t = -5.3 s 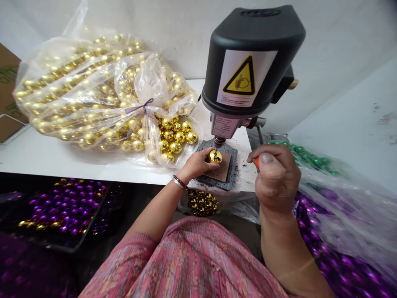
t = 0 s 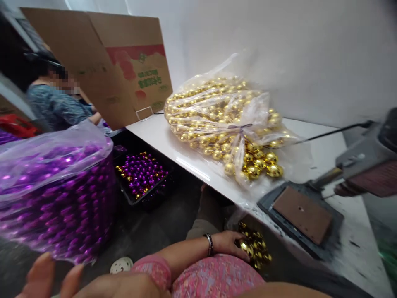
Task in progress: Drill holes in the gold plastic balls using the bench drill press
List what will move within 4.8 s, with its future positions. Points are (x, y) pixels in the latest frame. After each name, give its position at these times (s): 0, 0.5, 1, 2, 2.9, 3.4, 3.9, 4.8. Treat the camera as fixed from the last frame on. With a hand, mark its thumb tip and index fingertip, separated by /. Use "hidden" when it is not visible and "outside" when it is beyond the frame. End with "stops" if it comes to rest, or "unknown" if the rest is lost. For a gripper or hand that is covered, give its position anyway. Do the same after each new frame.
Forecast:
gold plastic ball: (244, 247) (277, 204) (285, 205) (272, 175) (309, 201) (310, 204) stops
left hand: (250, 271)/(250, 242) (284, 209)/(279, 203) (293, 220)/(287, 199) (273, 185)/(273, 171) (313, 210)/(310, 195) (312, 214)/(311, 197) (308, 212)/(309, 196) (309, 214)/(312, 198)

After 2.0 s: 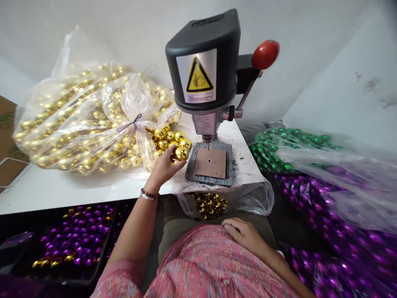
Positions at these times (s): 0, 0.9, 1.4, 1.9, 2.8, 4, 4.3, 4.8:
drill press lever with red knob: (265, 55) (265, 55) (265, 55) (262, 60) (254, 149) (262, 113) (260, 117) (260, 117)
gold plastic ball: (181, 153) (208, 155) (210, 156) (210, 156) (212, 156) (206, 184) hidden hidden
left hand: (185, 161)/(180, 149) (211, 161)/(207, 150) (213, 163)/(210, 151) (212, 163)/(209, 150) (213, 164)/(211, 151) (204, 192)/(206, 172) (183, 150)/(182, 142) (190, 143)/(193, 143)
right hand: (225, 223)/(219, 228) (228, 220)/(222, 224) (256, 199)/(252, 203) (255, 3)/(260, 59) (242, 145)/(237, 143) (263, 89)/(254, 110) (261, 92)/(250, 113) (261, 97)/(248, 115)

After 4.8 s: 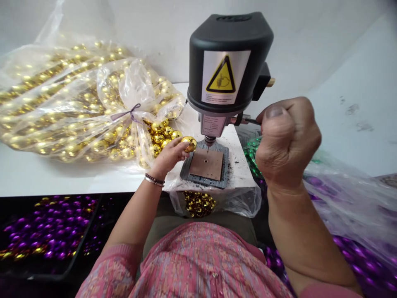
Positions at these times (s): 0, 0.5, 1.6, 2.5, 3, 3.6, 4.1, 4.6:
drill press lever with red knob: (268, 127) (269, 124) (255, 164) (267, 134) (262, 141) (264, 142) (263, 140) (263, 148)
gold plastic ball: (189, 145) (202, 154) (208, 158) (201, 182) hidden hidden hidden hidden
gold plastic ball: (168, 145) (168, 145) (168, 145) (168, 145) (172, 144) (196, 153) (205, 155) (208, 157)
left hand: (189, 142)/(191, 142) (206, 157)/(203, 149) (209, 165)/(207, 151) (200, 192)/(203, 173) (173, 142)/(168, 145) (198, 153)/(200, 151) (207, 161)/(205, 149) (210, 164)/(208, 150)
right hand: (279, 108)/(259, 123) (278, 107)/(257, 121) (242, 157)/(240, 153) (272, 120)/(258, 132) (267, 128)/(253, 134) (265, 130)/(251, 135) (264, 132)/(252, 136) (257, 141)/(246, 145)

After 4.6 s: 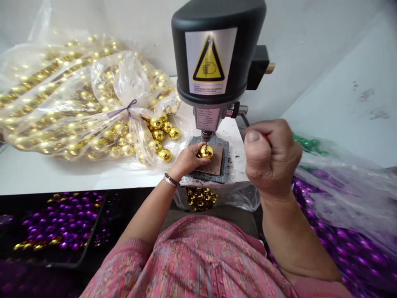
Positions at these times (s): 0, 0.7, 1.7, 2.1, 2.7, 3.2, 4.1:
drill press lever with red knob: (261, 141) (248, 159) (261, 119) (260, 120) (258, 125) (257, 130) (252, 153)
gold plastic ball: (207, 152) (206, 153) (200, 179) hidden hidden hidden hidden
gold plastic ball: (174, 133) (174, 133) (174, 133) (174, 132) (189, 148) (199, 149) (207, 152)
left hand: (209, 159)/(207, 144) (209, 160)/(207, 146) (200, 185)/(203, 165) (176, 137)/(176, 127) (184, 140)/(192, 137) (203, 155)/(202, 145) (209, 161)/(208, 145)
right hand: (251, 133)/(242, 138) (239, 149)/(235, 148) (273, 93)/(260, 119) (270, 99)/(254, 120) (269, 103)/(252, 122) (267, 111)/(248, 124) (244, 146)/(237, 147)

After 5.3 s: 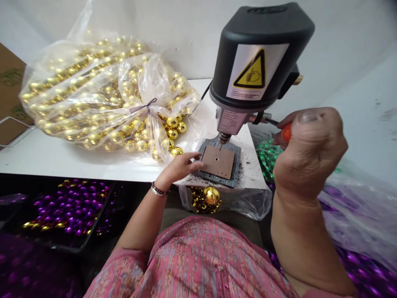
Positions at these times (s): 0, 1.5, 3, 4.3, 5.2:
drill press lever with red knob: (287, 133) (285, 140) (258, 165) (280, 142) (274, 148)
gold plastic ball: (177, 152) (217, 153) (218, 155) hidden hidden
left hand: (201, 164)/(201, 156) (219, 157)/(217, 152) (222, 162)/(221, 155) (157, 153)/(143, 137) (186, 151)/(185, 140)
right hand: (311, 112)/(281, 130) (299, 126)/(276, 134) (256, 160)/(250, 157) (294, 130)/(269, 136) (285, 140)/(265, 141)

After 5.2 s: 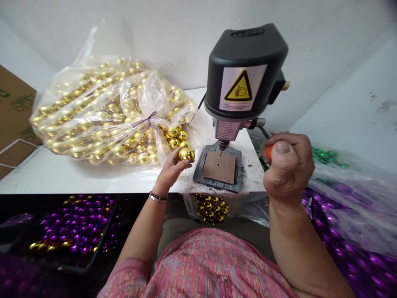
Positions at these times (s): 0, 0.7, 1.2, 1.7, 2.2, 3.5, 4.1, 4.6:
drill press lever with red knob: (271, 152) (281, 152) (280, 153) (274, 156) (265, 165) (273, 149) stops
gold plastic ball: (186, 155) (214, 160) (217, 160) (221, 161) (221, 160) hidden hidden hidden
gold plastic ball: (184, 145) (184, 145) (184, 145) (184, 145) (184, 145) (187, 145) (209, 159) (217, 159)
left hand: (188, 159)/(187, 149) (215, 168)/(212, 155) unknown
right hand: (280, 144)/(261, 145) (278, 145)/(264, 147) (279, 145)/(262, 146) (266, 148)/(262, 157) (260, 158)/(253, 158) (281, 134)/(265, 146) (280, 138)/(262, 147) (278, 140)/(263, 149)

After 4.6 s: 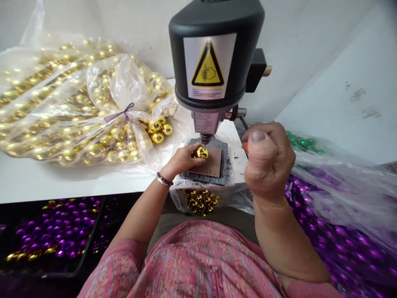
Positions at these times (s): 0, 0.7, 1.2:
drill press lever with red knob: (250, 146) (249, 153) (240, 159)
right hand: (254, 133)/(241, 143) (241, 147)/(236, 149) (235, 156)/(231, 155)

